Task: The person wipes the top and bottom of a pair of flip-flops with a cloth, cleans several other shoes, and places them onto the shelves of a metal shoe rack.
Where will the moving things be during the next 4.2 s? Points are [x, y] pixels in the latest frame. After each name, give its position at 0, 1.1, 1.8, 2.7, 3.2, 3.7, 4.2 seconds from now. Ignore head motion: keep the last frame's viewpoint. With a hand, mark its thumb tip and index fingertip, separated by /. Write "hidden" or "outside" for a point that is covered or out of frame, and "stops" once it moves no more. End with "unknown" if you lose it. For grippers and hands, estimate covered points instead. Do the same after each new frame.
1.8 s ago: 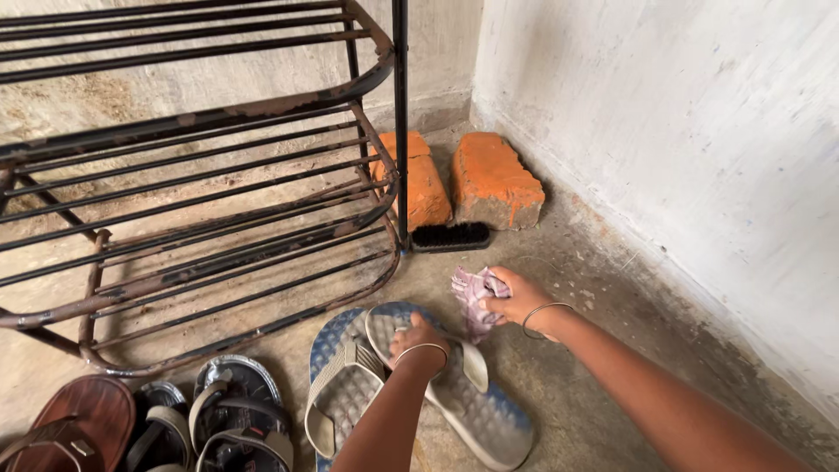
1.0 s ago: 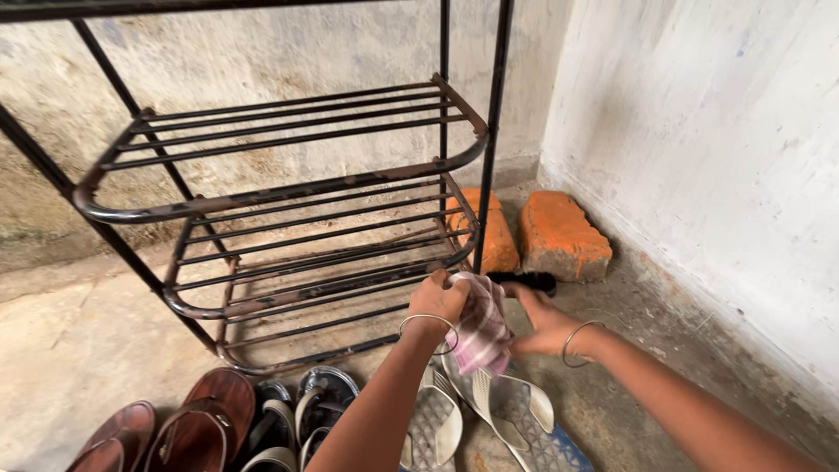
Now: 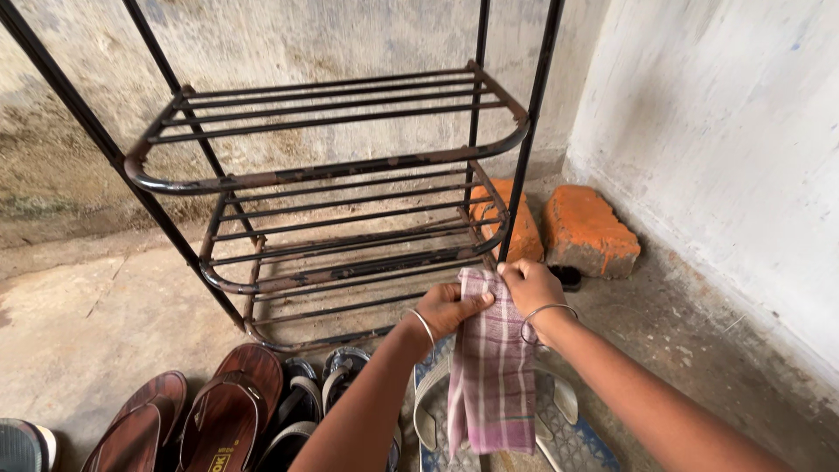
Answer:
pink checked cloth: [492, 364] [469, 345] [479, 335] [562, 212] [734, 52] [696, 43] [603, 74]
grey and blue flip-flop: [439, 413] [456, 423] [451, 419] [508, 352] [475, 293] [455, 287] [445, 278]
left hand: [492, 298]/[492, 306] [443, 394]/[434, 367] [448, 372]/[428, 366] [478, 221]/[484, 239] [472, 194]/[470, 207] [456, 201]/[449, 209] [438, 194]/[398, 206]
right hand: [505, 262]/[510, 281] [487, 399]/[452, 367] [490, 360]/[491, 328] [572, 284]/[543, 222] [646, 93]/[631, 109] [651, 104]/[643, 117] [622, 105]/[626, 100]

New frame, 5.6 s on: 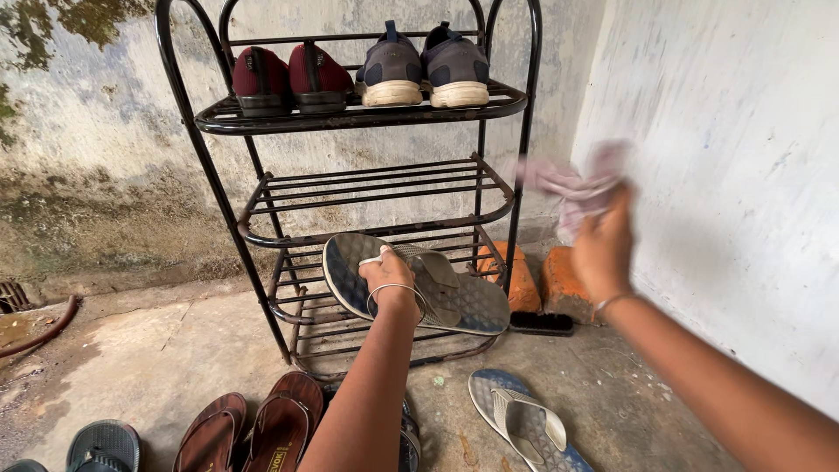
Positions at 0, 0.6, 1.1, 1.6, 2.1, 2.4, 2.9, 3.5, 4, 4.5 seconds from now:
pink checked cloth: [582, 186] [571, 220] [598, 183] [519, 248] [540, 276] [537, 240] [507, 278] [511, 254] [556, 234] [520, 261]
grey and blue flip-flop: [417, 286] [427, 290] [452, 324] [494, 333] [467, 337] [469, 327] [457, 310] [486, 331] [511, 301] [448, 298]
left hand: [385, 245]/[386, 261] [398, 245]/[397, 259] [440, 248]/[439, 275] [478, 259]/[471, 280] [470, 274]/[467, 282] [457, 258]/[460, 269] [432, 243]/[436, 263] [479, 255]/[473, 260] [486, 244]/[482, 261] [481, 242]/[478, 242]
right hand: [596, 206]/[606, 185] [572, 274]/[543, 267] [582, 210]/[584, 198] [524, 253]/[516, 251] [566, 263]/[552, 247] [532, 251]/[532, 254] [538, 277]/[526, 270] [499, 287]/[502, 248] [542, 257]/[563, 239] [501, 279]/[516, 240]

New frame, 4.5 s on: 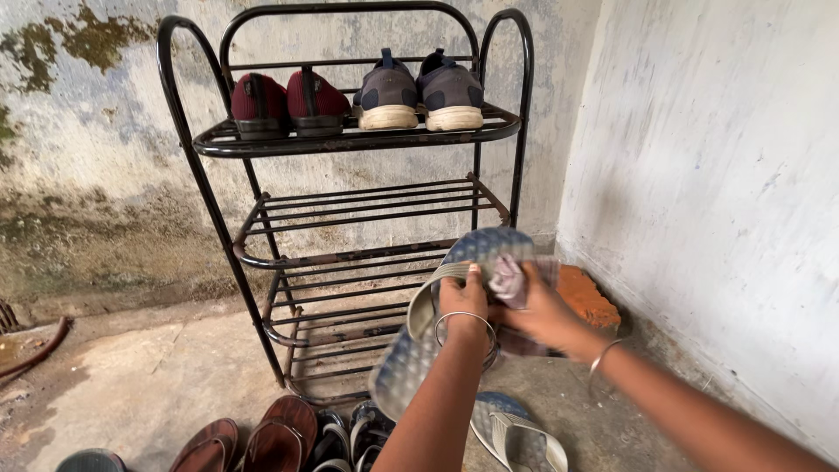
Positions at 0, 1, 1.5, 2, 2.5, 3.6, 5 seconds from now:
pink checked cloth: [514, 285] [516, 292] [512, 282] [474, 279] [475, 278] [506, 290] [527, 309]
grey and blue flip-flop: [443, 321] [422, 306] [441, 308] [459, 315] [474, 335] [465, 325] [425, 336]
left hand: [475, 265]/[472, 265] [468, 319]/[471, 313] [474, 339]/[472, 330] [468, 347]/[476, 325] [484, 346]/[491, 334] [480, 353]/[481, 346] [476, 303]/[458, 308]
right hand: [495, 303]/[509, 264] [540, 282]/[539, 269] [518, 305]/[509, 286] [499, 288]/[486, 276] [518, 290]/[491, 278] [528, 288]/[513, 277] [537, 305]/[525, 288]

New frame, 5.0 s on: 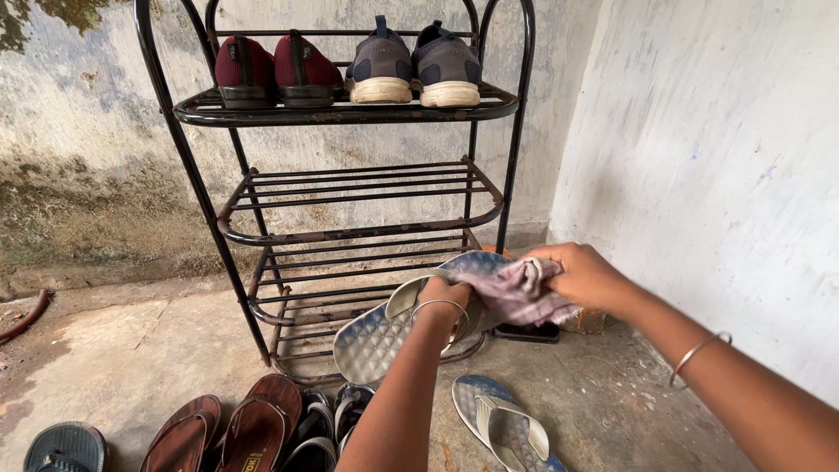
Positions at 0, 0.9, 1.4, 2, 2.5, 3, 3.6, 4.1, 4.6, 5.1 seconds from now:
pink checked cloth: [522, 291] [521, 244] [532, 268] [531, 257] [546, 236] [549, 247] [583, 196] [557, 216] [577, 222] [595, 215]
grey and blue flip-flop: [417, 316] [460, 284] [465, 301] [533, 341] [491, 338] [482, 332] [451, 299] [448, 301] [422, 297] [448, 313]
left hand: [469, 284]/[451, 289] [469, 211]/[490, 229] [474, 222]/[505, 245] [520, 327]/[483, 280] [479, 294]/[465, 287] [463, 294]/[450, 290] [428, 276]/[405, 288] [430, 274]/[403, 287] [410, 269]/[390, 276] [438, 277]/[419, 267]
right hand: [532, 286]/[521, 270] [503, 279]/[515, 217] [512, 285]/[516, 249] [531, 292]/[541, 238] [560, 230]/[563, 226] [577, 231]/[572, 232] [594, 207]/[604, 181] [567, 223]/[557, 220] [593, 225]/[593, 204] [600, 238]/[596, 219]

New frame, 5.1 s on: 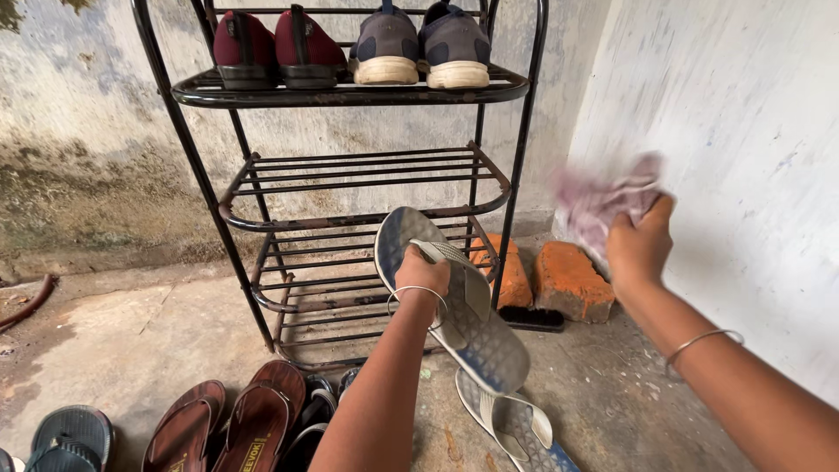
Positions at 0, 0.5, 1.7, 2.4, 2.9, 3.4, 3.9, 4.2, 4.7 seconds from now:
pink checked cloth: [608, 199] [616, 187] [500, 262] [576, 180] [586, 186] [584, 173] [567, 177] [565, 180] [571, 202]
grey and blue flip-flop: [452, 300] [464, 328] [475, 339] [452, 282] [454, 280] [459, 277] [475, 308] [480, 314] [467, 306]
left hand: [442, 263]/[423, 253] [467, 279]/[458, 273] [495, 303]/[478, 286] [431, 250]/[414, 260] [434, 249]/[419, 259] [447, 243]/[424, 251] [487, 271]/[460, 251] [490, 271]/[467, 257] [469, 264]/[444, 257]
right hand: [613, 224]/[609, 204] [606, 211]/[623, 189] [532, 259]/[502, 244] [601, 203]/[599, 170] [613, 209]/[605, 177] [587, 218]/[571, 181] [572, 207]/[553, 197] [607, 177]/[600, 154] [579, 206]/[571, 201]

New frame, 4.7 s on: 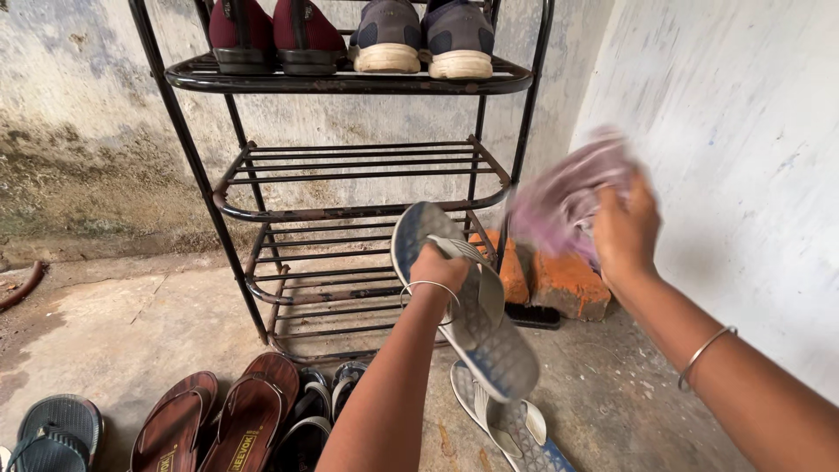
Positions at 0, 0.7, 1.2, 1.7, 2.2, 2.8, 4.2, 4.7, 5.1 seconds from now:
pink checked cloth: [574, 199] [516, 303] [501, 240] [545, 223] [529, 222] [588, 209] [505, 226] [599, 175] [598, 183]
grey and blue flip-flop: [465, 302] [456, 290] [481, 319] [464, 306] [449, 286] [442, 279] [493, 319] [473, 309] [479, 318]
left hand: [468, 259]/[443, 252] [440, 253]/[430, 257] [482, 254]/[481, 255] [463, 247]/[470, 255] [423, 241]/[429, 245] [406, 232]/[417, 241] [493, 236]/[469, 247] [452, 240]/[450, 263] [448, 247]/[452, 268]
right hand: [583, 204]/[575, 199] [540, 309]/[502, 301] [505, 290]/[504, 256] [556, 220]/[562, 213] [553, 221]/[541, 215] [579, 227]/[571, 204] [508, 255]/[514, 235] [574, 200]/[587, 187] [596, 191]/[597, 176]

